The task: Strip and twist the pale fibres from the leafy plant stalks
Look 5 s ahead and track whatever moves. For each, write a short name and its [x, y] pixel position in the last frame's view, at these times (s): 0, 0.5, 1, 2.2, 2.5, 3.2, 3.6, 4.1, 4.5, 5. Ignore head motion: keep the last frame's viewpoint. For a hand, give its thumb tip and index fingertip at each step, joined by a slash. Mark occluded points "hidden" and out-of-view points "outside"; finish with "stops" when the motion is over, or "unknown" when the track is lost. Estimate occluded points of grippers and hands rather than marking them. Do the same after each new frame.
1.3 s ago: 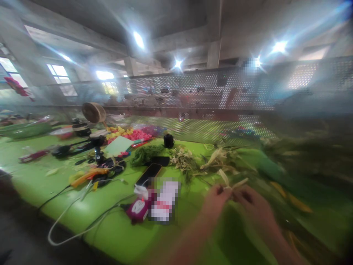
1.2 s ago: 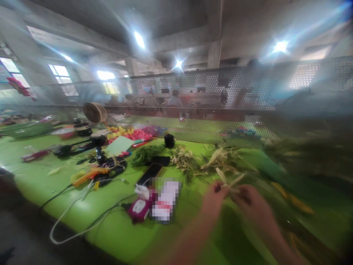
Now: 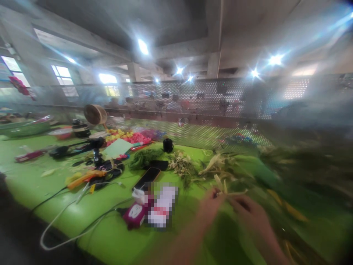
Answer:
pale leafy plant stalk: [226, 194] [227, 199] [230, 196] [226, 203] [226, 205] [226, 208] [225, 210] [225, 208] [223, 205] [223, 205]
left hand: [226, 195]/[225, 196] [225, 207]/[228, 208] [233, 204]/[234, 206] [229, 212]/[230, 209] [228, 213]/[229, 210] [230, 220]/[229, 215] [231, 222]/[228, 218] [234, 225]/[227, 210] [222, 217]/[224, 203] [222, 217]/[225, 206]
right hand: [231, 199]/[230, 202] [229, 205]/[228, 202] [233, 197]/[236, 200] [230, 205]/[229, 204] [230, 208]/[227, 206] [230, 213]/[226, 212] [230, 213]/[226, 213] [230, 212]/[223, 207] [229, 209]/[226, 207] [229, 210]/[225, 209]

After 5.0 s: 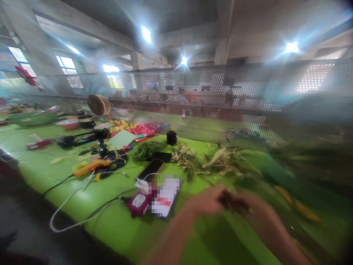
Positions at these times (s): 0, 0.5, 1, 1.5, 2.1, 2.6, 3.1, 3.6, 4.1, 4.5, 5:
pale leafy plant stalk: [228, 199] [227, 201] [228, 200] [232, 196] [231, 198] [230, 199] [229, 198] [233, 191] [238, 191] [238, 190] [241, 190]
left hand: [226, 211]/[230, 201] [225, 208]/[228, 202] [231, 210]/[229, 201] [232, 207]/[230, 198] [236, 206]/[234, 199] [234, 207]/[233, 201] [234, 208]/[230, 199] [234, 195]/[225, 190] [231, 194]/[229, 191] [230, 193]/[229, 192] [232, 198]/[230, 197]
right hand: [234, 205]/[230, 204] [234, 208]/[229, 209] [236, 207]/[230, 202] [238, 198]/[238, 197] [237, 200]/[239, 201] [237, 203]/[237, 203] [235, 202]/[235, 201] [235, 199]/[238, 202] [235, 193]/[240, 201] [236, 193]/[237, 197] [240, 190]/[239, 194]

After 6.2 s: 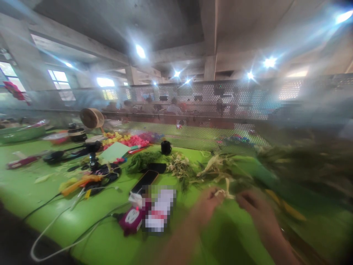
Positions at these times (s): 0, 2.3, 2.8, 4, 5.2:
pale leafy plant stalk: [228, 194] [233, 200] [226, 199] [224, 196] [228, 200]
left hand: [225, 194]/[225, 198] [235, 202]/[235, 210] [226, 196]/[223, 201] [222, 191]/[220, 198] [237, 212]/[235, 214]
right hand: [238, 196]/[238, 199] [241, 194]/[238, 199] [235, 199]/[235, 205] [231, 200]/[230, 203] [233, 200]/[229, 199]

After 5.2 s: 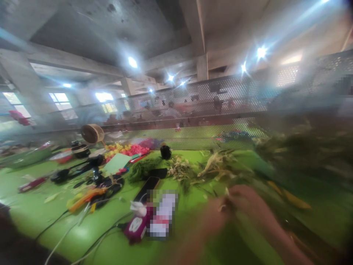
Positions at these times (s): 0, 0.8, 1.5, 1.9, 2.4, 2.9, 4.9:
left hand: [236, 208]/[235, 210] [228, 195]/[229, 201] [223, 192]/[225, 196] [222, 191]/[222, 196] [223, 191]/[222, 196] [233, 204]/[235, 209] [223, 195]/[228, 200]
right hand: [231, 196]/[229, 196] [236, 191]/[235, 197] [237, 190]/[237, 189] [227, 203]/[224, 201] [229, 197]/[230, 201] [235, 193]/[237, 200] unknown

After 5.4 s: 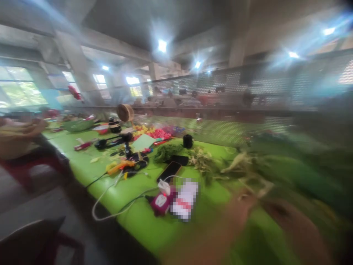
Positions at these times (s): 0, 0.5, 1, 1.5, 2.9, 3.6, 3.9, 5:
pale leafy plant stalk: [258, 196] [266, 206] [261, 196] [263, 200] [273, 202] [263, 199] [263, 200] [258, 196]
left hand: [260, 197]/[259, 201] [272, 212]/[273, 217] [259, 194]/[260, 201] [260, 196]/[253, 201] [274, 210]/[272, 213] [260, 197]/[257, 200] [263, 201]/[261, 205] [260, 196]/[255, 200]
right hand: [266, 206]/[266, 210] [275, 204]/[275, 211] [267, 204]/[265, 214] [269, 204]/[273, 216] [273, 204]/[271, 212] [267, 204]/[263, 208] [272, 204]/[270, 210] [263, 206]/[266, 217]

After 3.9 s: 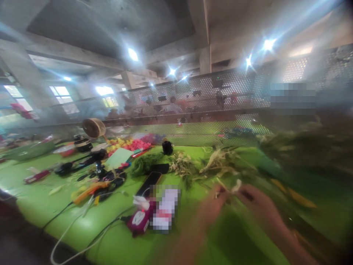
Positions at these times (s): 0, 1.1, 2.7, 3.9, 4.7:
right hand: [236, 193]/[236, 199] [230, 197]/[235, 206] [238, 190]/[239, 196] [238, 192]/[238, 197] [236, 191]/[235, 196]

